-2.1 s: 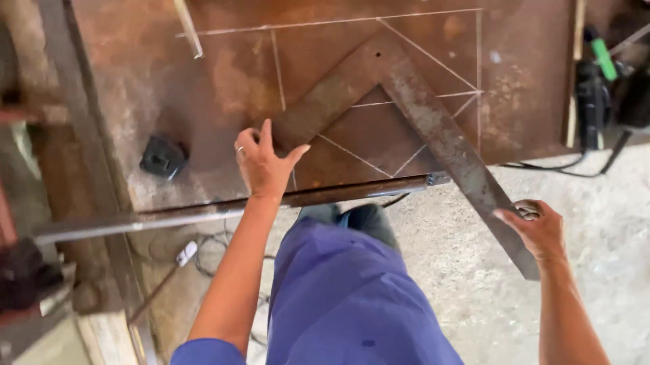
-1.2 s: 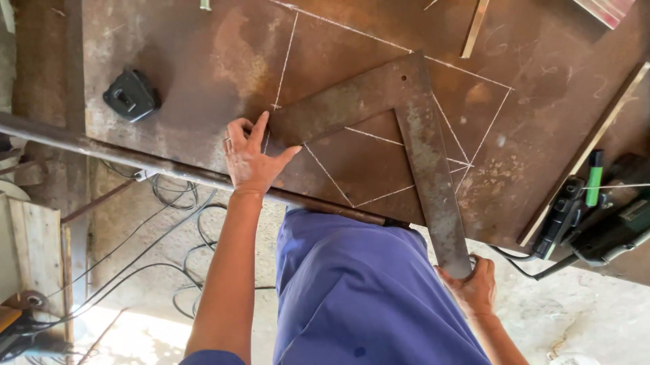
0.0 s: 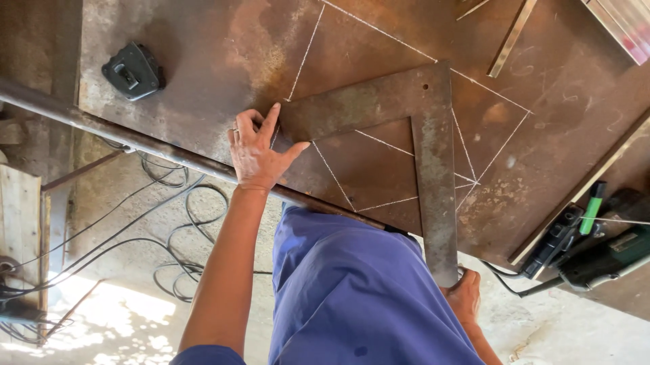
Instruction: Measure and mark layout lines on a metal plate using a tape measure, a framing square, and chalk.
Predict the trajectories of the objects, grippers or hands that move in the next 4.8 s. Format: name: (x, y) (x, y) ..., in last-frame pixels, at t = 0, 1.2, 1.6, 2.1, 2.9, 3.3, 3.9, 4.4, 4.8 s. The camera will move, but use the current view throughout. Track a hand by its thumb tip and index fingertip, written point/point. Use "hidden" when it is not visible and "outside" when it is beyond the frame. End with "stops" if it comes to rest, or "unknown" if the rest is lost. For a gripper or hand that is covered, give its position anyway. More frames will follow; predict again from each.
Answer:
steel framing square: (434, 152) (434, 151) (433, 149) (438, 148) (440, 139) (435, 138) (448, 144) (449, 162) (400, 183)
white chalk stick: hidden hidden hidden hidden (296, 79) (386, 64) (487, 221) (463, 283) (454, 312)
left hand: (310, 143)/(279, 108) (309, 144)/(279, 107) (391, 159)/(376, 111) (396, 168)/(384, 112) (397, 159)/(381, 106) (394, 164)/(380, 104) (389, 148)/(385, 100) (361, 120)/(352, 70) (301, 154)/(288, 104)
right hand: (436, 283)/(462, 268) (438, 281)/(463, 267) (438, 282)/(462, 266) (480, 222)/(481, 216) (300, 76)/(298, 77) (409, 57)/(398, 58) (501, 230)/(499, 220) (466, 293)/(473, 286) (461, 321)/(463, 315)

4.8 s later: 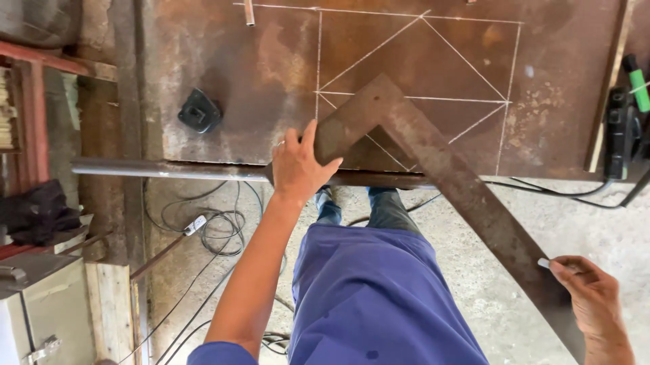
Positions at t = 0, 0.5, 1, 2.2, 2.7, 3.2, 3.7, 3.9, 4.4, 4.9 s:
steel framing square: (432, 152) (372, 169) (363, 160) (210, 29) (191, 60) (204, 61) (219, 62) (206, 54) stops
black tape measure: (199, 112) (199, 112) (199, 112) (195, 107) (159, 146) (179, 166) (194, 144) (208, 149) (409, 178) (445, 176)
white chalk stick: (544, 263) (499, 198) (488, 180) (275, 133) (377, 177) (381, 179) (374, 178) hidden hidden hidden
left hand: (337, 160)/(313, 122) (276, 206)/(247, 186) (267, 203)/(232, 185) (219, 104)/(211, 103) (193, 145)/(187, 143) (202, 164)/(195, 170) (215, 142)/(198, 141) (226, 148)/(206, 138) (420, 197)/(411, 157) (451, 199)/(435, 163)
right hand: (556, 268)/(556, 262) (506, 201)/(501, 195) (497, 183)/(490, 180) (277, 133)/(274, 134) (383, 176)/(382, 176) (387, 177)/(386, 178) (379, 180)/(378, 175) (384, 177)/(384, 172) (417, 169)/(407, 165) (430, 186)/(425, 179)

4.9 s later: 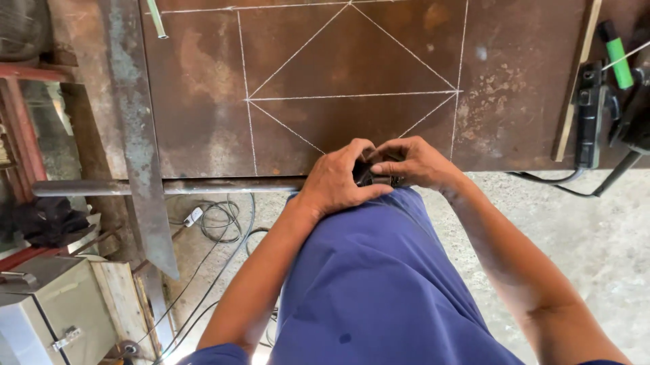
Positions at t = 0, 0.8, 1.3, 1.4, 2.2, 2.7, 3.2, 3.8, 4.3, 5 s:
steel framing square: (127, 61) (127, 61) (127, 61) (127, 61) (99, 99) (325, 76) (321, 75) (317, 74) (323, 75) (326, 78)
black tape measure: (363, 170) (229, 152) (154, 83) stops
left hand: (387, 192)/(372, 150) (258, 150)/(231, 126) (185, 75)/(154, 61) (165, 69)/(109, 59) outside (330, 49)/(312, 77) (334, 45)/outside (332, 44)/outside stops
right hand: (370, 176)/(370, 166) (388, 147)/(386, 153) (360, 186)/(360, 187) (347, 211)/(347, 208) (251, 214)/(253, 200) (352, 207)/(345, 217) (346, 195)/(343, 213) (336, 164)/(339, 165) (338, 159)/(336, 164) (340, 160)/(337, 166)

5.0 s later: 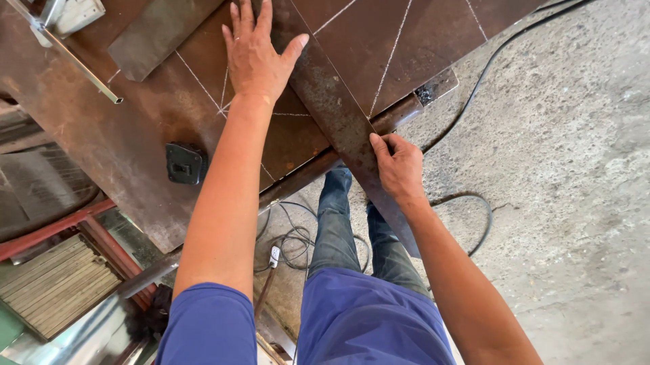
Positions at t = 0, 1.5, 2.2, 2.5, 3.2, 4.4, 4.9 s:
steel framing square: (309, 66) (294, 61) (290, 58) (291, 58) (263, 61) (118, 184) (144, 208)
white chalk stick: hidden (312, 44) (314, 45) (307, 42) hidden (421, 177) (425, 172)
left hand: (306, 37)/outside (314, 77)/(262, 9) (317, 76)/(263, 10) (316, 76)/(264, 10) (316, 111)/(290, 117) (174, 214)/(174, 230) (204, 234)/(192, 251)
right hand: (375, 139)/(376, 148) (306, 39)/(307, 21) (315, 46)/(307, 40) (312, 37)/(302, 32) (365, 212)/(362, 204) (415, 175)/(420, 166) (415, 178)/(422, 170)

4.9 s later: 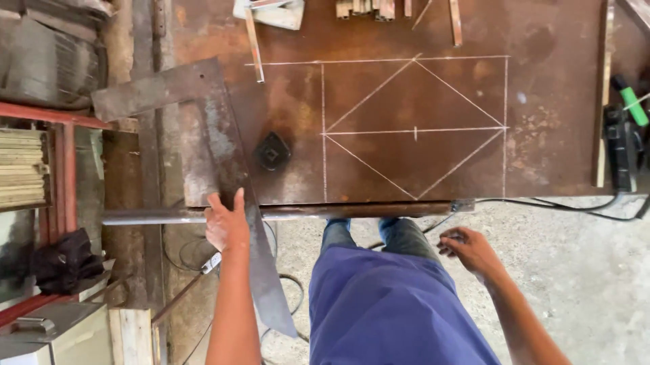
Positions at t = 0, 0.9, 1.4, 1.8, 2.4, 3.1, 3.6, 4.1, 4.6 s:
steel framing square: (222, 142) (227, 122) stops
black tape measure: (271, 152) (271, 152) (306, 167) (302, 178) (312, 204) (297, 174) (295, 169) stops
left hand: (243, 192)/(219, 200) (263, 192)/(215, 190) (321, 177)/(304, 146) (318, 184)/(294, 160) (327, 208)/(305, 187) (310, 181)/(291, 160) (306, 179)/(289, 154) (309, 177)/(283, 146) (312, 177)/(270, 149)
right hand: (440, 240)/(443, 237) (405, 190)/(400, 185) (406, 213)/(400, 208) (438, 221)/(431, 215) (469, 214)/(458, 210) (452, 220)/(442, 215) (448, 224)/(442, 218) (463, 214)/(460, 208) (526, 197)/(550, 182)

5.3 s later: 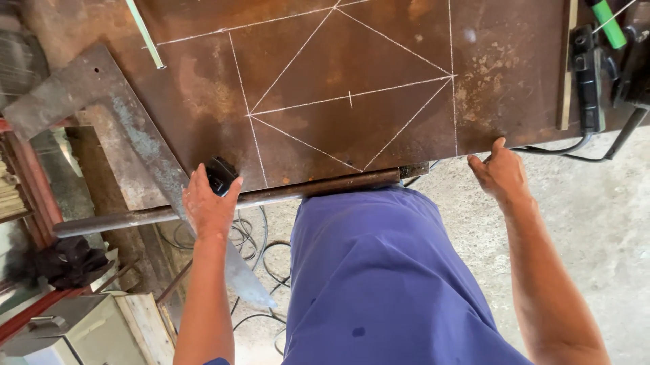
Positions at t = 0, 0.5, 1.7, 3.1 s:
black tape measure: (219, 175) (219, 176) (220, 173) (355, 181)
left hand: (242, 181)/(202, 166) (243, 181)/(202, 166) (243, 180)/(202, 164) (379, 195)/(360, 165)
right hand: (471, 162)/(503, 146) (469, 162)/(502, 147) (475, 161)/(501, 149) (377, 181)/(368, 171)

